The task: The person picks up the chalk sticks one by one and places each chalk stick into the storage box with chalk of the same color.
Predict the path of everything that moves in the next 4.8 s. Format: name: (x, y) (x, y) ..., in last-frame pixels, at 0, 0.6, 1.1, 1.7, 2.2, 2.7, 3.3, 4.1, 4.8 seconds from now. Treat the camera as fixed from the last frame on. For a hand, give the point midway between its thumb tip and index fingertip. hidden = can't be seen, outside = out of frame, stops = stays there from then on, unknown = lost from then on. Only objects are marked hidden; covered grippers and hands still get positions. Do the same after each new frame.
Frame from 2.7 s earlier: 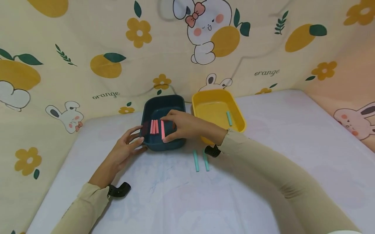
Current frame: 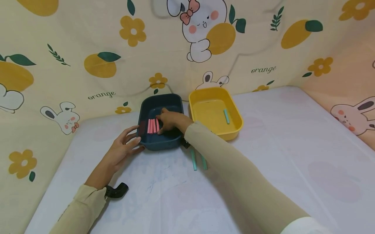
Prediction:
right hand: (160, 125) (159, 125) (158, 125) (154, 122) (160, 125) (172, 126) (192, 129) (212, 129) (229, 120)

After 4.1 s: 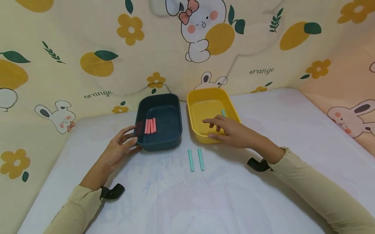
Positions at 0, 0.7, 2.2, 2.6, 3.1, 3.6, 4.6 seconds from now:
left hand: (140, 131) (140, 131) (132, 123) (158, 131) (187, 153) (195, 159) (196, 161)
right hand: (210, 130) (227, 121) (233, 118) stops

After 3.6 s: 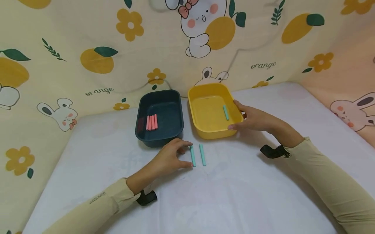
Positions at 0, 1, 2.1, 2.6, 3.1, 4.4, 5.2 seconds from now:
teal chalk stick: (193, 156) (193, 157) (203, 144) (209, 135) (211, 110) (220, 113) (222, 113)
left hand: (196, 155) (198, 156) (207, 145) (212, 134) (214, 110) (224, 114) (226, 113)

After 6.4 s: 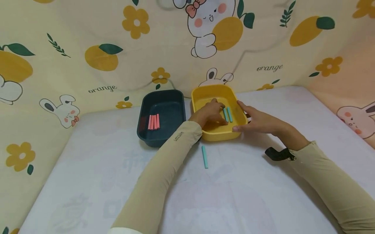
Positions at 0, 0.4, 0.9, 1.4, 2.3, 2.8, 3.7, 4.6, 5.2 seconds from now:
teal chalk stick: (204, 157) (204, 157) (204, 157) (204, 157) (204, 157) (205, 157) (206, 157) (208, 156) (212, 150)
left hand: (229, 115) (231, 111) (213, 114) (206, 143) (210, 156) (210, 157) (209, 157) (212, 156) (216, 151)

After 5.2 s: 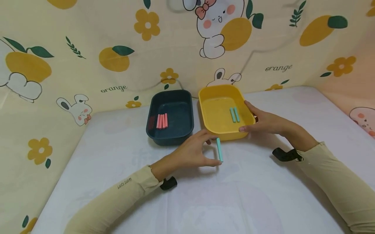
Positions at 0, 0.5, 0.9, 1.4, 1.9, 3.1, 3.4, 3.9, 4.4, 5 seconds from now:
teal chalk stick: (220, 150) (221, 144) (223, 136) (226, 126) (228, 120) (227, 117) stops
left hand: (223, 150) (224, 145) (225, 137) (229, 127) (231, 120) (231, 117) stops

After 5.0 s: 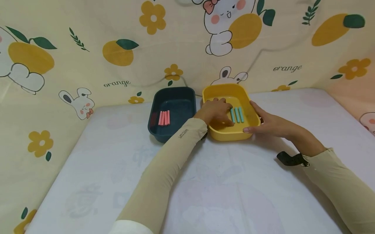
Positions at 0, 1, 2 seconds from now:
left hand: (236, 116) (231, 120) (162, 124)

